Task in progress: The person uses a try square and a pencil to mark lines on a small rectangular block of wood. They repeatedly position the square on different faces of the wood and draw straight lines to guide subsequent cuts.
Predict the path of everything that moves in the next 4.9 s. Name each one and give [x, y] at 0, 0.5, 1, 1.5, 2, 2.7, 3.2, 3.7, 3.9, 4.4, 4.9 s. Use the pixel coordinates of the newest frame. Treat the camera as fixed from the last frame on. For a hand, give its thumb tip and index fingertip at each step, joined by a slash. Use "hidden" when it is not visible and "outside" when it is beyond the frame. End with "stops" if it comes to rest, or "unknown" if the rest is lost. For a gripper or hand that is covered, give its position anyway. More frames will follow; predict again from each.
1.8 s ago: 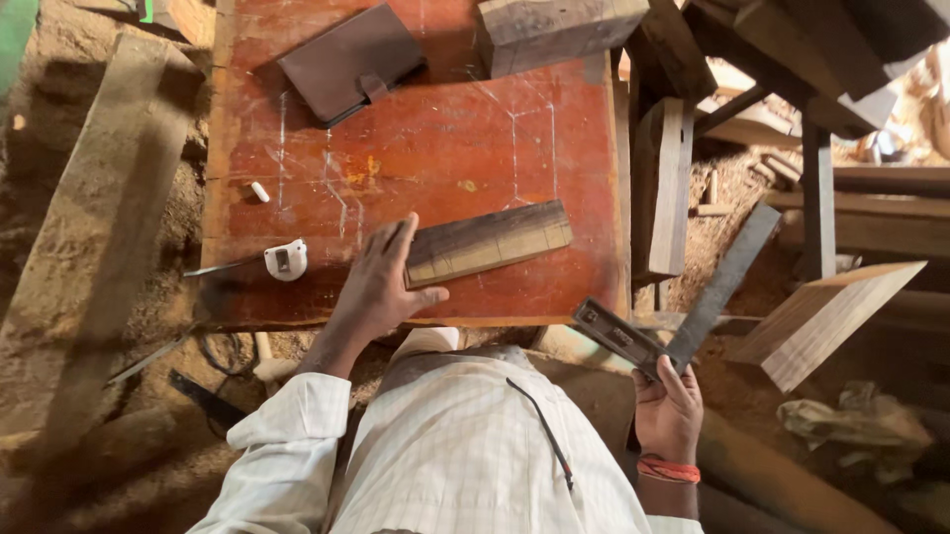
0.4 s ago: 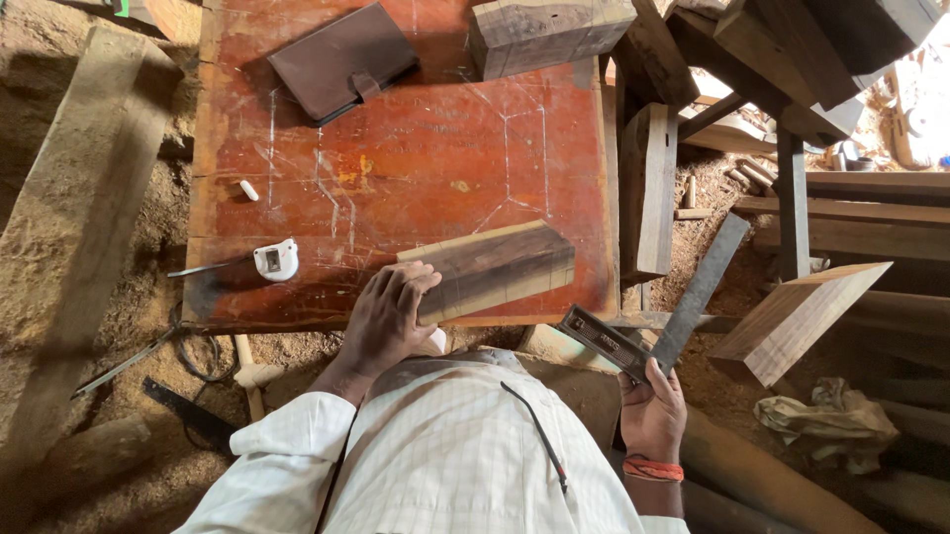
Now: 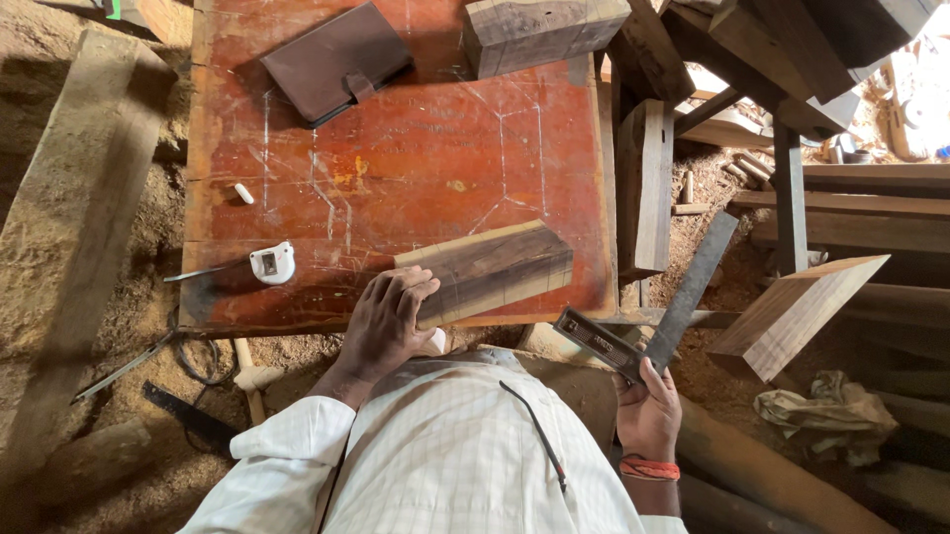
small rectangular two-tone wood block: [485, 273] [488, 258] [489, 234] [503, 227] [496, 221] stops
metal try square: [668, 329] [666, 328] [595, 280] [528, 244] [526, 239] stops
short thin pencil: hidden hidden hidden hidden hidden hidden hidden [554, 295] [577, 276] [556, 193] [546, 198]
left hand: [434, 327]/[434, 284] [436, 303]/[419, 250] [462, 244]/[440, 196] [520, 186]/[520, 150] [513, 183]/[506, 145] stops
right hand: [650, 363]/[650, 351] [646, 361]/[641, 349] [594, 323]/[583, 308] [537, 296]/[522, 290] [539, 290]/[522, 286] [537, 290]/[519, 288] [539, 289]/[523, 285] [559, 299]/[551, 284] [577, 286]/[575, 275] [563, 197]/[563, 190] [553, 207]/[549, 197]

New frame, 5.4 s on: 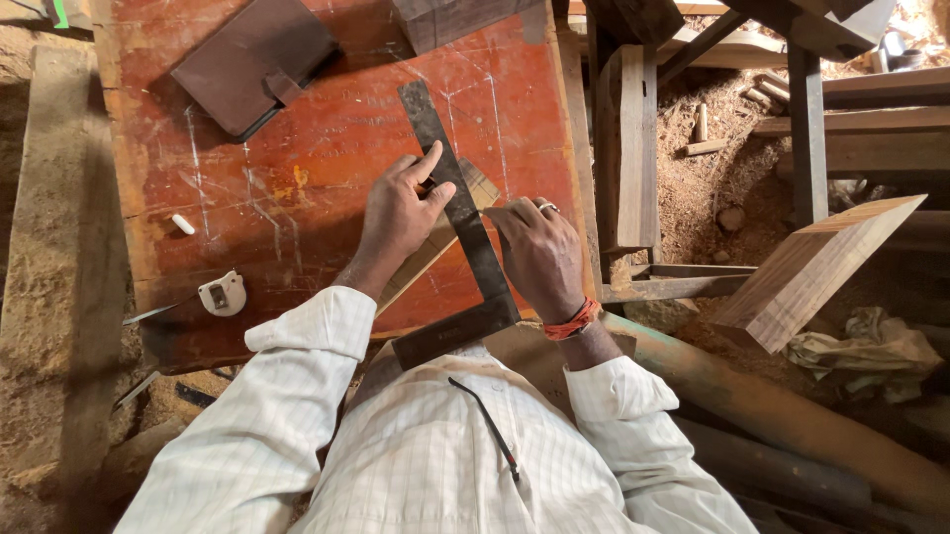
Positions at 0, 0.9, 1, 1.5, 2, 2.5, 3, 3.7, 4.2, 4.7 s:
small rectangular two-tone wood block: [433, 234] [435, 241] [435, 241] [448, 251] [462, 269] [456, 268] [456, 268] [456, 268] [456, 268] [469, 261]
metal try square: [475, 245] [479, 247] [480, 250] [578, 261] [730, 329] [632, 266] [555, 196] stops
white chalk piece: [183, 224] [183, 224] [183, 224] [183, 224] [183, 224] [183, 224] [183, 224] [224, 237] [318, 227] [434, 215]
short thin pencil: [487, 212] hidden hidden hidden hidden [618, 293] hidden hidden hidden hidden
left hand: [452, 187]/[440, 143] [455, 187]/[445, 143] [455, 188]/[444, 145] [447, 172]/[419, 127] [456, 288]/[496, 238] [371, 319]/[343, 273] [365, 330]/[364, 297] [213, 253]/[223, 236] [406, 292]/[417, 241] [386, 253]/[412, 207]
right hand: [503, 226]/[489, 211] [527, 280]/[517, 274] [520, 302]/[511, 304] [584, 321]/[574, 310] [703, 382]/[698, 366] [630, 304]/[623, 291] [586, 232]/[585, 227] [669, 282]/[655, 282] [419, 283]/[421, 273] [444, 229]/[445, 221]

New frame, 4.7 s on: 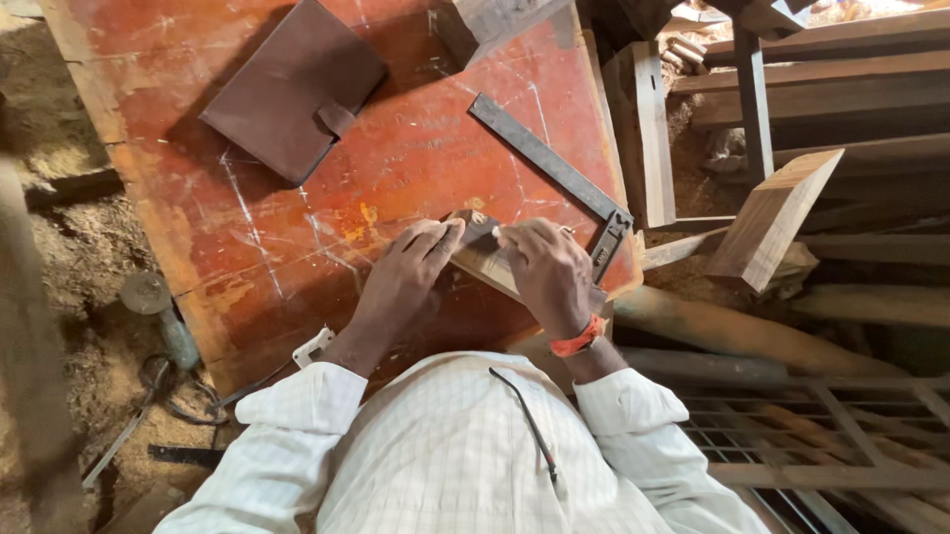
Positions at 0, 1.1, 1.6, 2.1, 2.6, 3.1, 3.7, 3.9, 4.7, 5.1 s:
small rectangular two-tone wood block: [512, 264] [523, 266] [531, 267] [532, 261] [525, 275] [525, 275] [525, 275] [529, 285] [544, 294] [529, 293]
metal try square: [579, 187] [579, 187] [579, 187] [579, 187] [579, 187] [579, 187] [579, 187] [575, 190] [717, 297] [561, 307]
white chalk piece: [496, 231] [559, 223] [559, 223] [560, 222] [591, 220] [513, 239] [404, 265] [363, 274] stops
left hand: [431, 272]/[458, 222] [516, 285]/[493, 225] [528, 276]/[495, 216] [523, 289]/[491, 228] [478, 206]/[426, 144] [465, 332]/[470, 314] [402, 272]/[397, 232] [483, 316]/[519, 245] [505, 291]/[508, 252] [531, 299]/[528, 237]
right hand: [501, 243]/[502, 234] [561, 229]/[563, 217] [560, 229]/[562, 219] [560, 226]/[561, 216] [592, 222]/[588, 208] [480, 326]/[476, 319] [590, 225]/[628, 194] [582, 219]/[611, 202] [678, 341]/[681, 343] [540, 359]/[544, 364]

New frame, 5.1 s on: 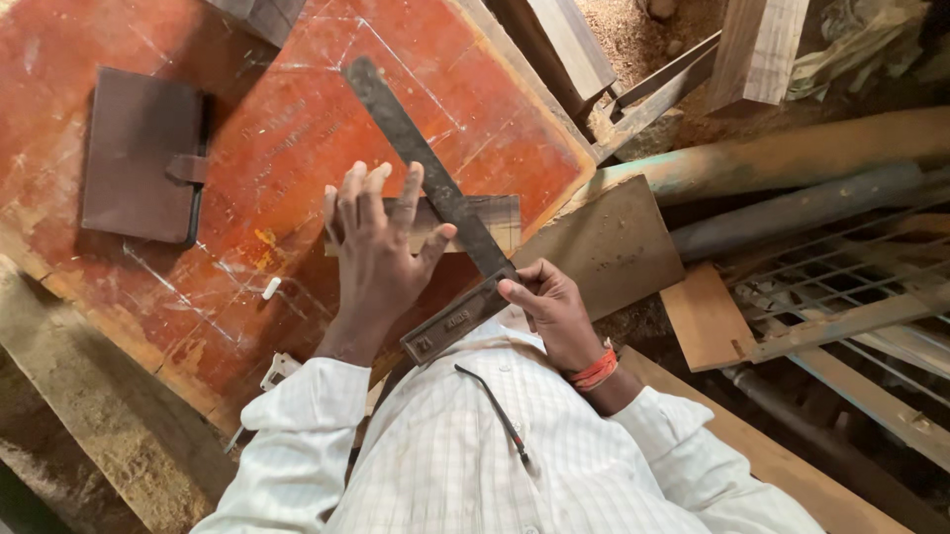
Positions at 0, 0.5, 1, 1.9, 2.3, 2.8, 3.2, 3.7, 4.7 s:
metal try square: [468, 225] [475, 222] [680, 169] [472, 203] stops
short thin pencil: hidden hidden [683, 274] hidden hidden hidden hidden hidden [491, 175]
left hand: [450, 229]/[415, 169] [449, 226]/[407, 157] [397, 257]/[349, 176] [496, 247]/[446, 166] [503, 244]/[454, 167] stops
right hand: [504, 282]/[514, 285] [525, 283]/[525, 283] [687, 235]/[682, 233] [523, 254]/[521, 253] [520, 260]/[524, 261] [520, 261]/[523, 260] [520, 262]/[523, 263] [528, 253]/[527, 261] [524, 181]/[510, 174]

